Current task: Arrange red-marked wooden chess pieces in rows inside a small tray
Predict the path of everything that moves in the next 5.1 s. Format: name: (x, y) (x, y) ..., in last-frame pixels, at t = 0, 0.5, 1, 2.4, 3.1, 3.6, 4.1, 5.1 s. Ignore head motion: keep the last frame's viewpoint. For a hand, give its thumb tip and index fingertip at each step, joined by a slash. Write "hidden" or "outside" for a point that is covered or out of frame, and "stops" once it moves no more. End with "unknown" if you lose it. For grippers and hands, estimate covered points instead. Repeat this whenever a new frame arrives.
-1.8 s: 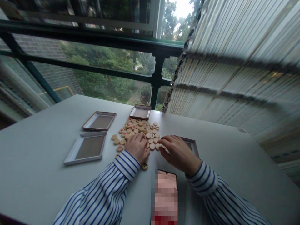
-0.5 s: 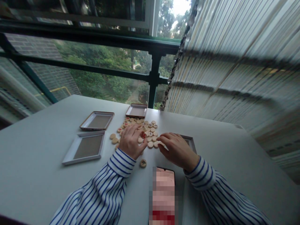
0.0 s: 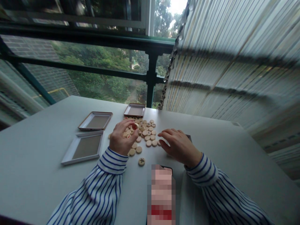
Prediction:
round wooden chess piece with red mark: (135, 127) (155, 140) (160, 144) (172, 138) stops
left hand: (137, 130)/(135, 124) (155, 143)/(156, 136) (161, 147)/(162, 142) (173, 142)/(173, 136) (174, 144)/(173, 138) (172, 141)/(172, 139) stops
right hand: (161, 141)/(158, 137) (171, 141)/(168, 136) (182, 140)/(178, 135) (183, 138)/(180, 136) (176, 142)/(173, 140) (177, 141)/(171, 141) (177, 141)/(173, 140) (178, 140)/(174, 139)

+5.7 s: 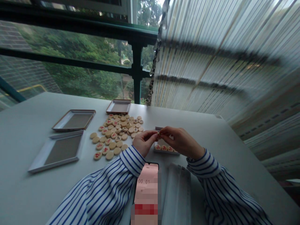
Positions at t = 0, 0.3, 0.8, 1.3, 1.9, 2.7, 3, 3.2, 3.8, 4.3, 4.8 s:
round wooden chess piece with red mark: (159, 134) (159, 134) (159, 134) (158, 134) (158, 134) (159, 136) (159, 137) (158, 137) (157, 140) stops
left hand: (160, 135)/(159, 133) (160, 135)/(159, 134) (160, 136)/(159, 134) (159, 134)/(157, 132) (158, 135)/(157, 133) (154, 137)/(155, 134) (153, 139)/(156, 135) (153, 140)/(157, 135) stops
right hand: (163, 137)/(159, 135) (163, 136)/(158, 136) (163, 136)/(158, 135) (161, 138)/(157, 136) (159, 139)/(157, 136) (160, 138)/(158, 137) (160, 138)/(158, 138) (160, 139)/(159, 139) (158, 140)/(158, 140) (159, 141)/(159, 141) (159, 141)/(159, 142)

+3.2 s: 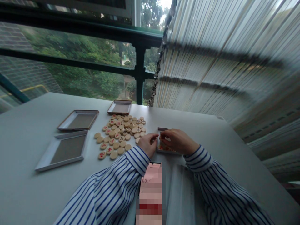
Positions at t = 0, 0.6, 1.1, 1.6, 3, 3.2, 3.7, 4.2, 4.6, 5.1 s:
left hand: (156, 141)/(160, 136) (156, 142)/(161, 137) (156, 142)/(160, 137) (156, 143)/(160, 137) (155, 138)/(157, 134) (156, 136)/(157, 132) (141, 129)/(139, 125) (118, 134)/(118, 130) (121, 139)/(121, 137) (120, 140)/(121, 138)
right hand: (163, 140)/(162, 140) (161, 141)/(161, 140) (161, 141)/(161, 141) (162, 142)/(161, 143) (166, 131)/(164, 131) (166, 129)/(164, 129) (165, 129)/(163, 128) (156, 129)/(155, 129) (134, 133)/(134, 132) (127, 138)/(127, 139)

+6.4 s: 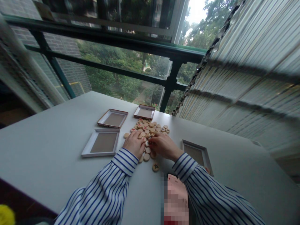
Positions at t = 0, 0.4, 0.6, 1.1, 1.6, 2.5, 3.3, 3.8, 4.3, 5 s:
round wooden chess piece: hidden hidden hidden (147, 135) (150, 135) (162, 142) (181, 136) (188, 137) (194, 142) (195, 144)
left hand: (144, 143)/(146, 142) (144, 142)/(146, 141) (144, 139)/(147, 138) (148, 135)/(148, 133) (152, 137)/(150, 133) (162, 144)/(161, 139) (182, 138)/(181, 133) (190, 137)/(189, 133) (194, 143)/(194, 141) (195, 144)/(194, 143)
right hand: (149, 145)/(151, 145) (149, 145)/(150, 143) (150, 143)/(150, 140) (150, 141)/(150, 136) (151, 140)/(151, 136) (175, 148)/(173, 140) (197, 147)/(191, 142) (201, 143)/(196, 140) (199, 144)/(193, 142) (198, 146)/(194, 143)

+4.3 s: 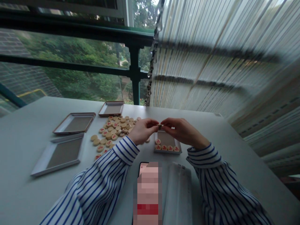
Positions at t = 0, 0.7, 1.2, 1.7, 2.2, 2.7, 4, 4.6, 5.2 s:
round wooden chess piece: (160, 126) (162, 128) (162, 128) (162, 129) (161, 129) (162, 132) (164, 140) stops
left hand: (160, 128)/(160, 125) (162, 128)/(161, 127) (163, 128)/(161, 127) (164, 129)/(162, 128) (162, 130)/(161, 128) (160, 131)/(161, 129) (154, 138)/(158, 136) stops
right hand: (163, 127)/(160, 126) (164, 129)/(161, 128) (164, 128)/(161, 128) (164, 129)/(161, 129) (163, 134)/(160, 132) (163, 134)/(161, 133) (165, 142)/(164, 142) (166, 142)/(164, 143) (167, 143)/(164, 144)

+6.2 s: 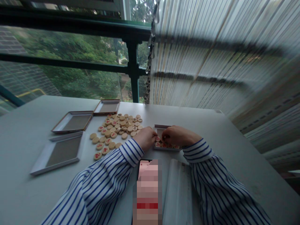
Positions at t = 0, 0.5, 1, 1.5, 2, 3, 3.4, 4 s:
left hand: (157, 137)/(158, 138) (156, 137)/(158, 138) (157, 137)/(158, 138) (155, 133)/(157, 133) (140, 121)/(140, 118) (131, 130)/(131, 132) (132, 130)/(131, 133) (130, 124)/(133, 122)
right hand: (167, 140)/(165, 142) (167, 140)/(164, 142) (168, 139)/(164, 141) (168, 137)/(163, 136) (163, 131)/(162, 131) (156, 133)/(155, 133) (151, 131)/(149, 131) (137, 122)/(136, 121)

